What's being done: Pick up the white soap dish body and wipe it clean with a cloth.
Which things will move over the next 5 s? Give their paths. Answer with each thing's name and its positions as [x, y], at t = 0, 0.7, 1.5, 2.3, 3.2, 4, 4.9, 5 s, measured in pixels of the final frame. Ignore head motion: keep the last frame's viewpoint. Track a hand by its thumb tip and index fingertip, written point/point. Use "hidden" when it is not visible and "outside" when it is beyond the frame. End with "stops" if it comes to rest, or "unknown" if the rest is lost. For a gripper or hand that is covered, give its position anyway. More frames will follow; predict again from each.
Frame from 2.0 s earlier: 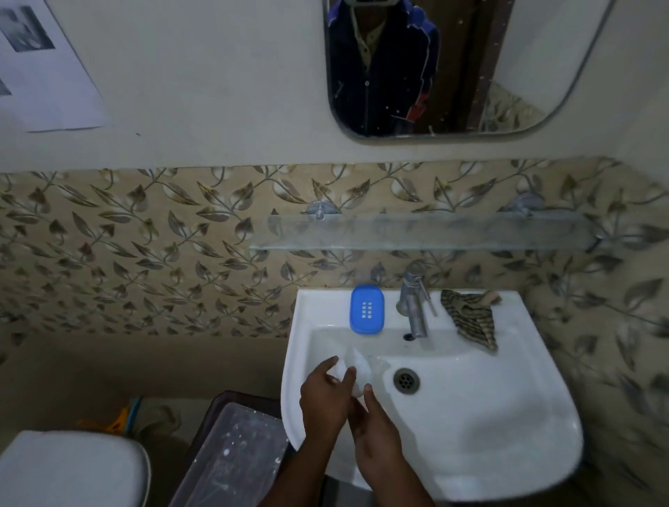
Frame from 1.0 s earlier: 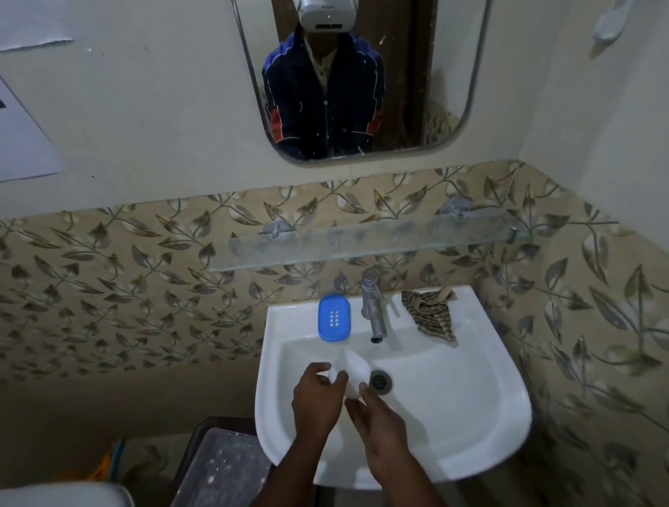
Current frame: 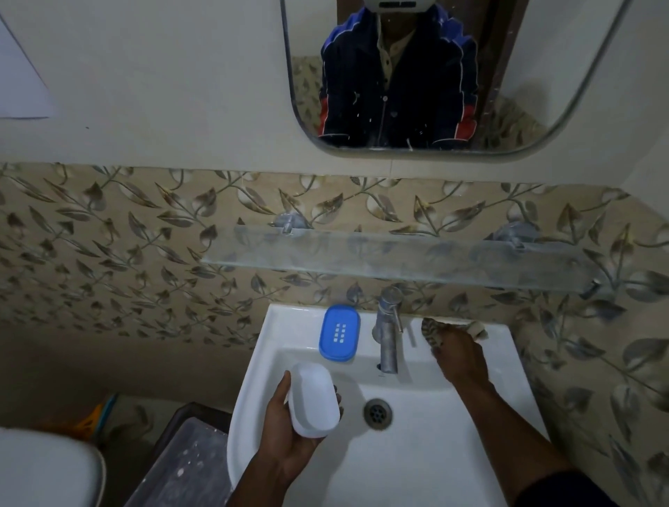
white soap dish half with printed design: [313, 399] [332, 412] [322, 386] [321, 363] [321, 325] [330, 294] [326, 300] [325, 284]
brown checked cloth: [444, 332] [376, 410] [330, 459] [336, 448] [345, 461] [347, 346] [349, 284] [343, 317]
left hand: [300, 372]/[328, 374] [316, 376]/[350, 377] [311, 371]/[367, 378] [293, 337]/[335, 307] [286, 287]/[329, 265] [300, 261]/[339, 240] [313, 264]/[351, 253] [298, 257]/[332, 237]
right hand: [435, 344]/[442, 335] [381, 410]/[382, 391] [334, 393]/[349, 399] [324, 409]/[345, 407] [305, 394]/[306, 399] [345, 339]/[339, 327] [339, 265]/[353, 257] [342, 314]/[350, 317]

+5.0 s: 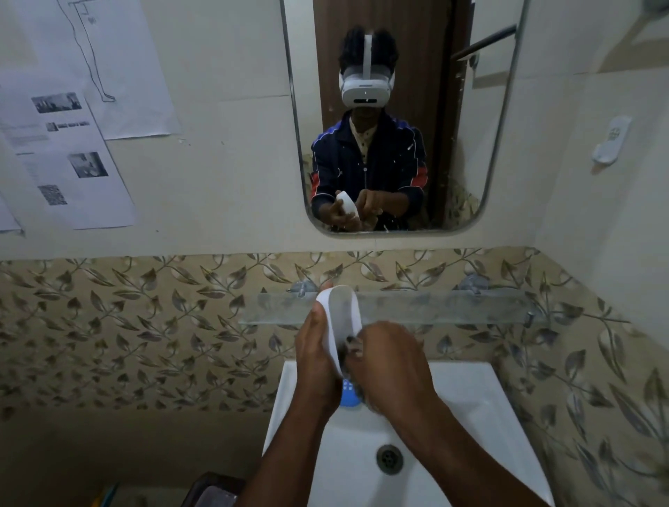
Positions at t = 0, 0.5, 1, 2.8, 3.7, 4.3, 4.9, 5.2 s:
white soap dish half with printed design: [340, 324] [341, 333] [341, 347] [318, 322] [334, 359] [351, 378] [345, 359] [329, 342]
brown checked cloth: [353, 346] [363, 357] [357, 334] [342, 362] [361, 344] [376, 345] [361, 326] [362, 369]
left hand: [324, 307]/[341, 294] [336, 311]/[355, 302] [324, 309]/[355, 301] [296, 296]/[329, 303] [310, 296]/[332, 338] [318, 348]/[341, 327] [305, 324]/[332, 301] [308, 316]/[341, 325]
right hand: [352, 345]/[358, 347] [362, 309]/[362, 322] [371, 339]/[349, 314] [337, 359]/[320, 328] [346, 338]/[337, 313] [347, 321]/[349, 320] [346, 322]/[347, 294] [348, 359]/[346, 330]

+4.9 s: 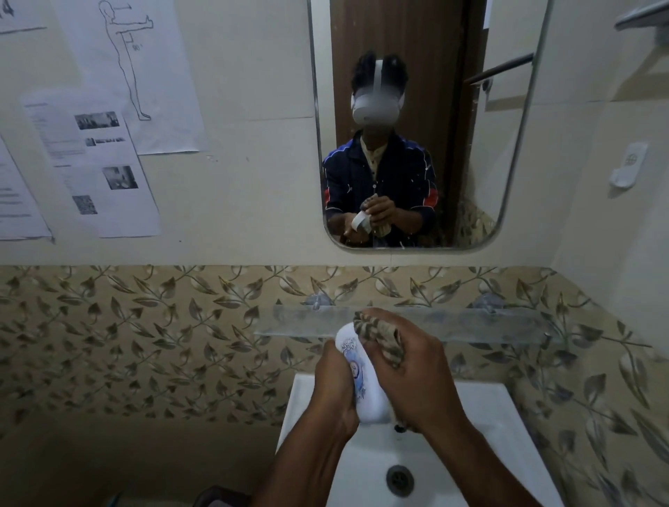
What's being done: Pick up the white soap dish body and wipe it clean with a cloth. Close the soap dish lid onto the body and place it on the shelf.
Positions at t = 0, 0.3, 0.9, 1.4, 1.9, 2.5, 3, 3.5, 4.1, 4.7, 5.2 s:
white soap dish half with printed design: [362, 373] [346, 355] [349, 339] [356, 339] [357, 364] [360, 372] [415, 393] [456, 407] [452, 433] [399, 424] [304, 447]
brown checked cloth: [382, 340] [382, 383] [359, 394] [365, 396] [380, 399] [399, 383] [458, 401] [500, 406] [471, 404] [484, 410] [484, 410]
left hand: [322, 336]/[349, 314] [326, 328]/[359, 339] [315, 313]/[361, 314] [325, 318]/[350, 299] [330, 332]/[357, 320] [335, 319]/[350, 323] [420, 365]/[413, 364] [456, 383]/[450, 380] [449, 410]/[443, 403] [392, 401]/[391, 398] [281, 433]/[288, 431]
right hand: [367, 336]/[368, 308] [368, 373]/[367, 343] [351, 398]/[348, 362] [351, 393]/[343, 367] [367, 396]/[354, 374] [383, 378]/[378, 362] [457, 368]/[435, 371] [503, 392]/[505, 386] [484, 407]/[487, 409] [454, 405]/[447, 404] [360, 410]/[354, 437]

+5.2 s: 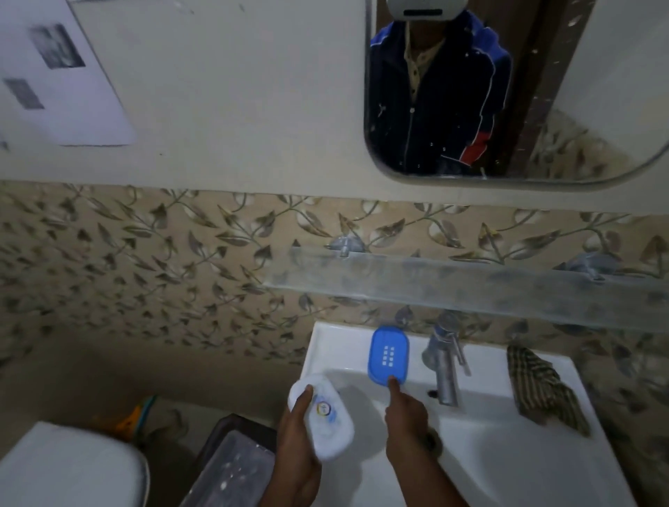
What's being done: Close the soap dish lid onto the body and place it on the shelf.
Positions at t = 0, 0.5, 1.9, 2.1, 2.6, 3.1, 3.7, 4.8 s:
white soap dish half with printed design: [323, 416] [322, 404] [356, 412] [367, 408] [381, 413] [412, 354] [404, 362] [380, 366]
blue perforated soap dish half: [389, 355] [383, 360] [391, 381] [398, 378] [388, 374] [376, 368] [375, 390] [382, 403]
left hand: [297, 401]/[305, 394] [313, 381]/[325, 379] [327, 384]/[376, 384] [349, 387]/[391, 389] [363, 393]/[404, 383] [367, 332]/[421, 323] [373, 332]/[416, 327] [360, 346]/[363, 353]
right hand: [391, 375]/[382, 405] [379, 378]/[379, 387] [331, 462]/[378, 371] [349, 458]/[385, 378] [366, 462]/[395, 385] [401, 411]/[437, 326] [386, 419]/[418, 329] [409, 389]/[431, 368]

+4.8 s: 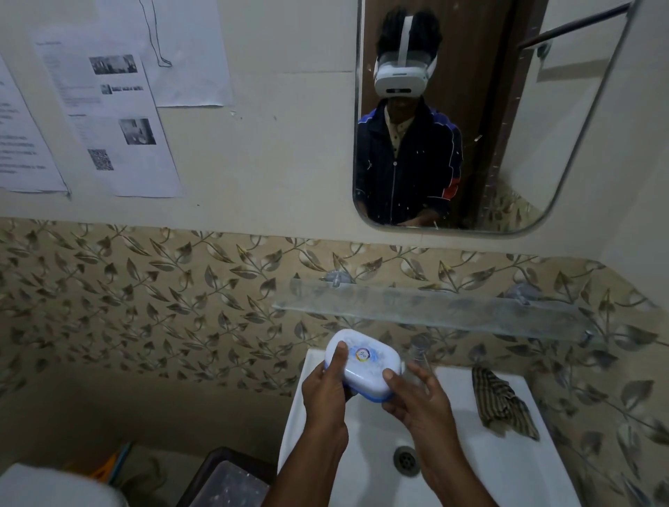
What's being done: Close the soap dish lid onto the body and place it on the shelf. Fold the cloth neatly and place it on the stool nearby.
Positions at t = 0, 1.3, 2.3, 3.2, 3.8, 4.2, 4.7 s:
white soap dish half with printed design: [364, 362] [367, 378] [430, 289] [424, 297] stops
blue perforated soap dish half: [366, 394] [369, 407] [433, 310] [426, 316] [425, 315] [434, 314] [434, 314]
left hand: [349, 347]/[351, 354] [343, 368]/[335, 360] [405, 285]/[396, 282] [399, 290]/[393, 288] [387, 284]/[378, 285] [412, 350]/[418, 351] [430, 399]/[436, 402]
right hand: [384, 375]/[401, 364] [388, 389]/[398, 379] [454, 289]/[460, 287] [448, 295]/[455, 296] [458, 289]/[459, 294] [546, 355]/[523, 367] [474, 422]/[498, 407]

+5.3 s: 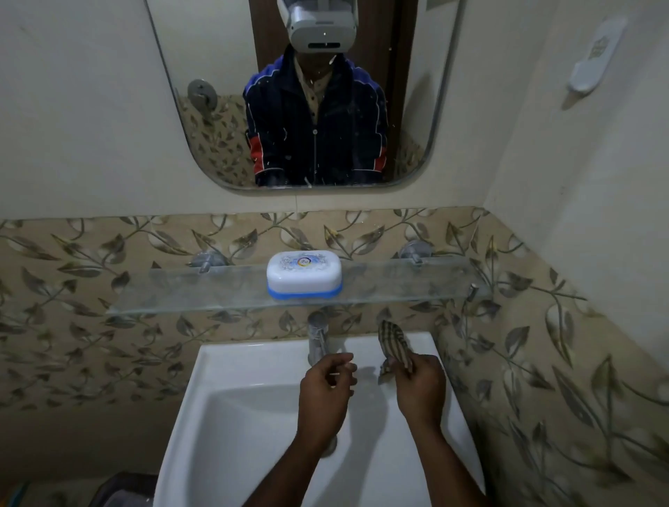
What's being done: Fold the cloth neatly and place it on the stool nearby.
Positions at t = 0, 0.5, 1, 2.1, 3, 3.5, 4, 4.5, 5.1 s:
brown checked cloth: [395, 348] [340, 407] [165, 428] [121, 483] [228, 470] outside [222, 425] [240, 377] [238, 388]
left hand: [347, 364]/[355, 354] [351, 398]/[346, 380] [140, 345]/[188, 335] [160, 376]/[123, 313] [231, 325]/[257, 328] [221, 292]/[240, 309] [120, 276]/[215, 274] [227, 347]/[215, 302] [214, 330]/[219, 322]
right hand: [394, 360]/[401, 366] [339, 369]/[354, 372] [233, 334]/[209, 341] [175, 360]/[184, 368] [312, 361]/[332, 301] [290, 355]/[284, 354] [330, 275]/[303, 272] [323, 347]/[324, 284] [313, 340]/[293, 315]

